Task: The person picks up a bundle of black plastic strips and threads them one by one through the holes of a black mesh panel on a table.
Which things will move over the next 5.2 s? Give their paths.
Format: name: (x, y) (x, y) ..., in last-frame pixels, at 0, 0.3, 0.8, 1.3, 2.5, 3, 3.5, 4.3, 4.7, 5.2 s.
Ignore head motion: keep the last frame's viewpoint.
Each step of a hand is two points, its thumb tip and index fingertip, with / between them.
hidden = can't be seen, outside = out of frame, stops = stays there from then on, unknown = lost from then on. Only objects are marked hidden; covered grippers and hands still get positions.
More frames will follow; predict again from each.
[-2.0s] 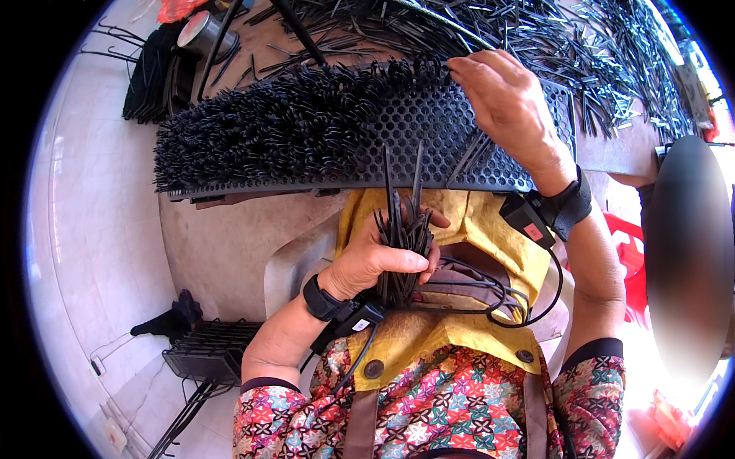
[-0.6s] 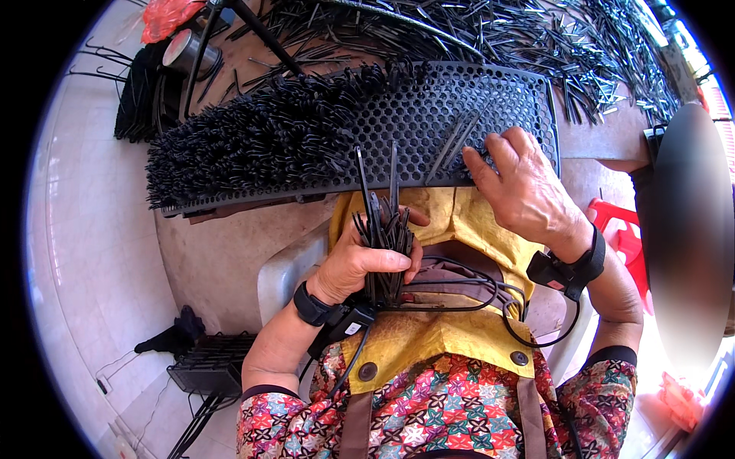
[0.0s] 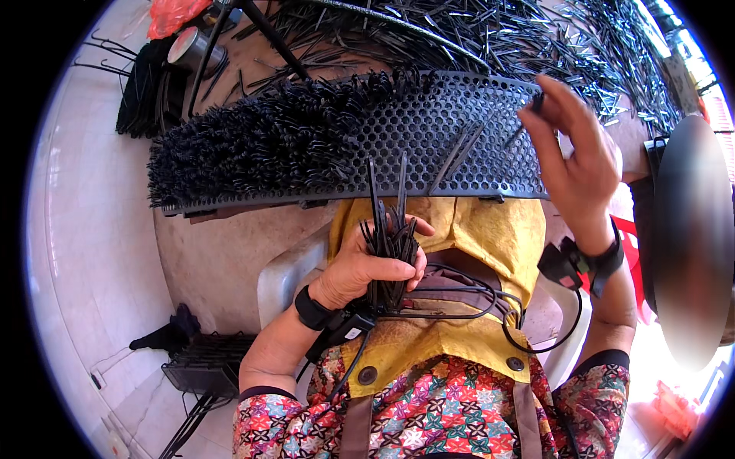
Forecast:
black plastic strip: (524, 124) (490, 68) (461, 67) hidden hidden hidden hidden hidden hidden hidden
black plastic strip: (465, 151) (465, 151) (465, 151) (479, 137) (461, 118) (438, 83) hidden hidden hidden hidden
black plastic strip: (449, 160) (449, 160) (449, 160) (460, 179) (414, 218) (418, 227) (421, 229) (436, 115) (402, 87) hidden
left hand: (413, 271)/(426, 232) (410, 272)/(425, 232) (411, 274)/(424, 233) (410, 270)/(424, 228) (414, 247)/(411, 213) (418, 255)/(413, 218) (418, 262)/(418, 222) (423, 263)/(424, 230) (424, 263)/(428, 231) (425, 272)/(433, 238)
right hand: (522, 116)/(535, 86) (496, 61)/(512, 42) (462, 72)/(479, 70) (465, 136)/(479, 120) (491, 86)/(500, 54) (473, 69)/(480, 48) (445, 117)/(440, 95) (481, 73)/(489, 75) (434, 57)/(439, 46) (400, 90)/(415, 84)

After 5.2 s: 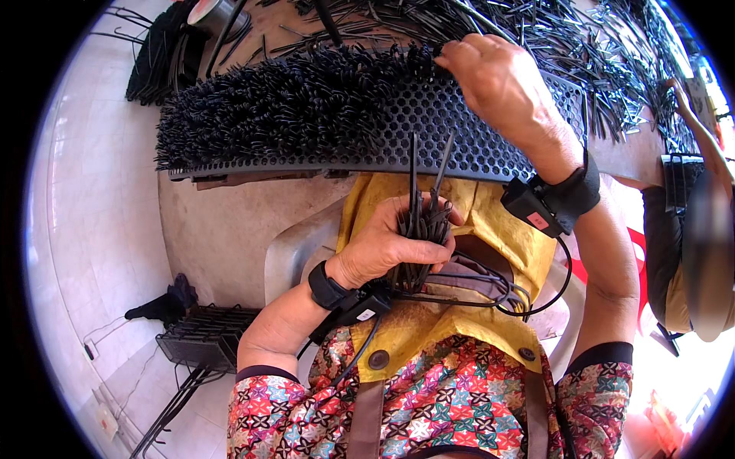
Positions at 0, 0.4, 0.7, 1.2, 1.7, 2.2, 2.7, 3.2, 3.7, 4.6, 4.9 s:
bundle of black plastic strips: (419, 235) (431, 234) (429, 233) (433, 240) (432, 237) (413, 224) stops
black plastic strip: hidden (446, 174) (476, 171) (487, 174) (482, 178) (497, 164) (443, 215) (466, 223) (505, 69) hidden hidden
black plastic strip: hidden hidden hidden hidden hidden hidden hidden hidden (450, 202) (456, 207) (525, 86)
left hand: (449, 254)/(457, 220) (454, 257)/(458, 225) (451, 251)/(455, 221) (457, 258)/(460, 230) (461, 254)/(461, 227) (444, 222)/(443, 194) (440, 217)/(436, 195) (448, 235)/(445, 207) (442, 231)/(438, 202) stops
right hand: (439, 66)/(455, 62) (440, 168)/(454, 144) (494, 131)/(496, 120) (507, 134)/(509, 123) (497, 149)/(503, 135) (529, 188)/(529, 174) (460, 266)/(459, 249) (483, 191)/(486, 180) (526, 66)/(541, 57) (480, 163)/(483, 153) (565, 65)/(569, 51)

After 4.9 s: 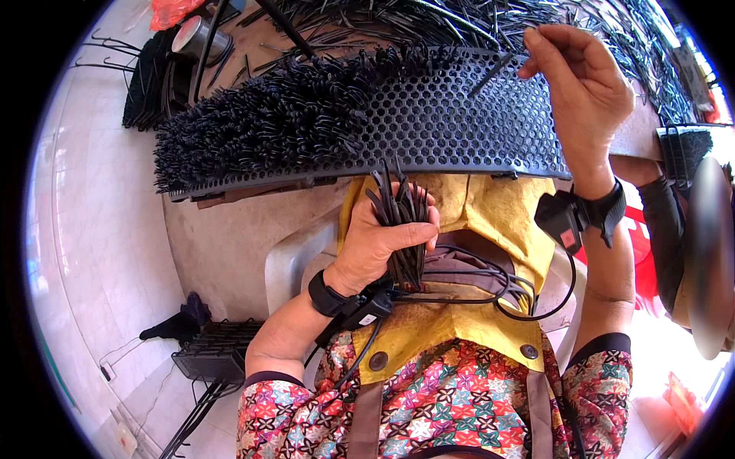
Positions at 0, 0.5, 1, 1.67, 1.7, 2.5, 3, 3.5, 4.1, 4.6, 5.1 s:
bundle of black plastic strips: (403, 226) (404, 224) (406, 230) (408, 233) (409, 232) (409, 233) (412, 242) (413, 240) (414, 237) (413, 238) (405, 234)
black plastic strip: (494, 72) (473, 48) hidden hidden hidden hidden hidden hidden hidden hidden hidden
black plastic strip: hidden hidden hidden (487, 123) (493, 107) hidden hidden hidden hidden hidden hidden
black plastic strip: hidden hidden hidden hidden hidden hidden (431, 207) (423, 201) (495, 65) (475, 53) hidden
left hand: (429, 229)/(427, 199) (429, 229)/(427, 198) (432, 232)/(431, 206) (435, 233)/(436, 213) (435, 233)/(437, 213) (439, 232)/(438, 215) (439, 252)/(446, 228) (442, 243)/(444, 235) (438, 241)/(444, 221) (437, 242)/(443, 220) (434, 233)/(438, 213)
right hand: (531, 45)/(534, 29) (483, 41)/(487, 27) (455, 174)/(455, 151) (526, 102)/(526, 90) (529, 93)/(532, 79) (452, 103)/(447, 84) (443, 201)/(430, 184) (440, 211)/(435, 203) (527, 62)/(530, 41) (484, 56)/(483, 38) (474, 110)/(474, 85)

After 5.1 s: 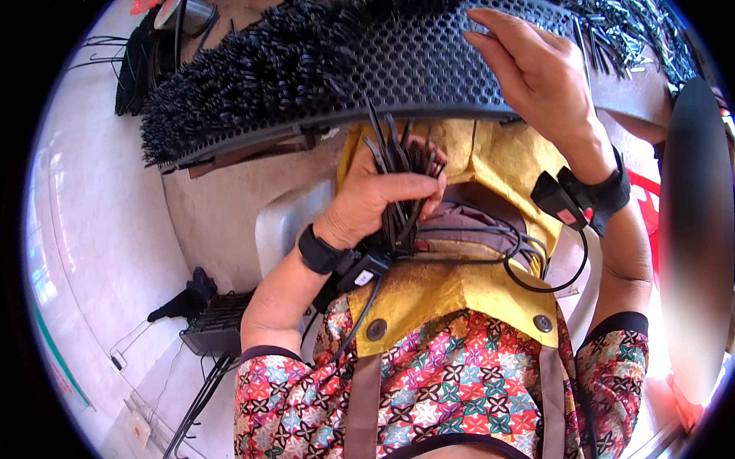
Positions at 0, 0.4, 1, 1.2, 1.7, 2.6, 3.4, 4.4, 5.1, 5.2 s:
bundle of black plastic strips: (403, 184) (381, 170) (389, 118) (394, 110) (430, 133) (419, 129) (448, 155) (396, 162) (386, 162) (380, 158)
black plastic strip: hidden hidden hidden hidden hidden hidden hidden hidden (457, 146) (463, 131)
left hand: (435, 181)/(439, 160) (399, 148)/(420, 115) (412, 88)/(389, 52) (423, 92)/(389, 49) (460, 132)/(440, 78) (436, 83)/(439, 85) (468, 161)/(479, 124) (436, 166)/(442, 151) (420, 161)/(417, 145) (416, 157)/(411, 141)
right hand: (475, 42)/(473, 15) (471, 142)/(468, 131) (453, 117)/(407, 136) (462, 114)/(405, 134) (460, 142)/(429, 132) (456, 143)/(428, 151) (434, 196)/(430, 171) (439, 129)/(433, 121) (479, 90)/(477, 87) (494, 80)/(492, 80)

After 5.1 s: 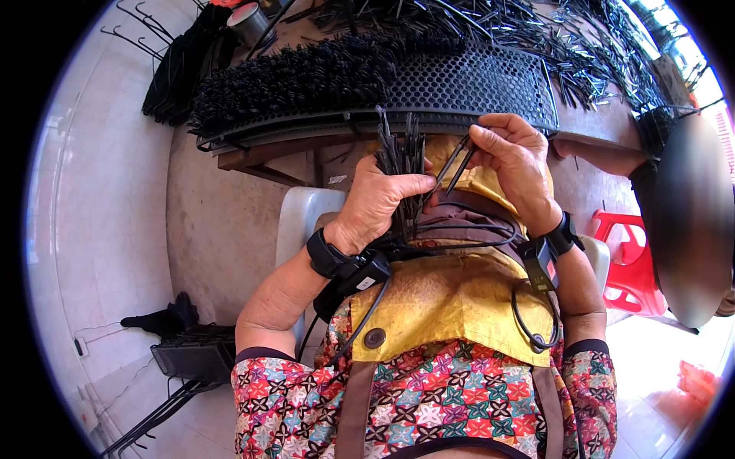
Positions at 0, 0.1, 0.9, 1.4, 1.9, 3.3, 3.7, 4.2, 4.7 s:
bundle of black plastic strips: (403, 178) (399, 175) (386, 165) (386, 165) (390, 163) (403, 174) (393, 170) stops
black plastic strip: (461, 170) (466, 158) (432, 38) hidden hidden hidden hidden hidden hidden
black plastic strip: (449, 163) (445, 159) (427, 139) (428, 138) (431, 139) hidden hidden hidden hidden
black plastic strip: hidden hidden hidden hidden hidden (428, 154) (430, 133) (458, 39) hidden
left hand: (431, 178)/(429, 167) (428, 174)/(424, 164) (414, 160)/(409, 153) (414, 160)/(409, 152) (415, 155)/(411, 148) (433, 174)/(433, 167) (417, 157)/(420, 159) stops
right hand: (479, 125)/(477, 124) (490, 117)/(488, 119) (433, 25)/(441, 27) (412, 47)/(419, 41) (441, 101)/(444, 103) (436, 138)/(431, 133) (447, 112)/(445, 105) (465, 32)/(470, 26) (424, 41)/(415, 34)

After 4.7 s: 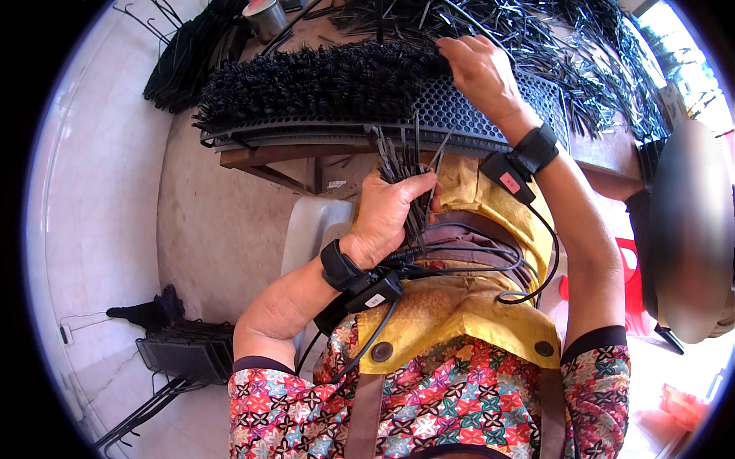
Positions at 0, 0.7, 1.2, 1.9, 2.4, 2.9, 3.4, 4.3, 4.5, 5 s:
bundle of black plastic strips: (408, 186) (419, 189) (429, 193) (415, 183) (419, 187) (409, 183) stops
black plastic strip: (439, 153) (458, 157) (460, 159) (443, 157) (450, 171) (498, 69) hidden hidden hidden hidden
left hand: (434, 175)/(436, 180) (444, 182)/(446, 181) (455, 196)/(456, 191) (427, 162)/(438, 161) (446, 185)/(451, 180) (432, 177)/(434, 172) (435, 178)/(434, 174) (434, 172)/(432, 166) stops
right hand: (450, 57)/(443, 50) (458, 164)/(455, 148) (467, 151)/(463, 141) (454, 226)/(446, 201) (464, 159)/(467, 142) (508, 63)/(511, 60) (455, 61)/(456, 55) (465, 50)/(470, 38) (444, 65)/(439, 54) (457, 120)/(456, 116)

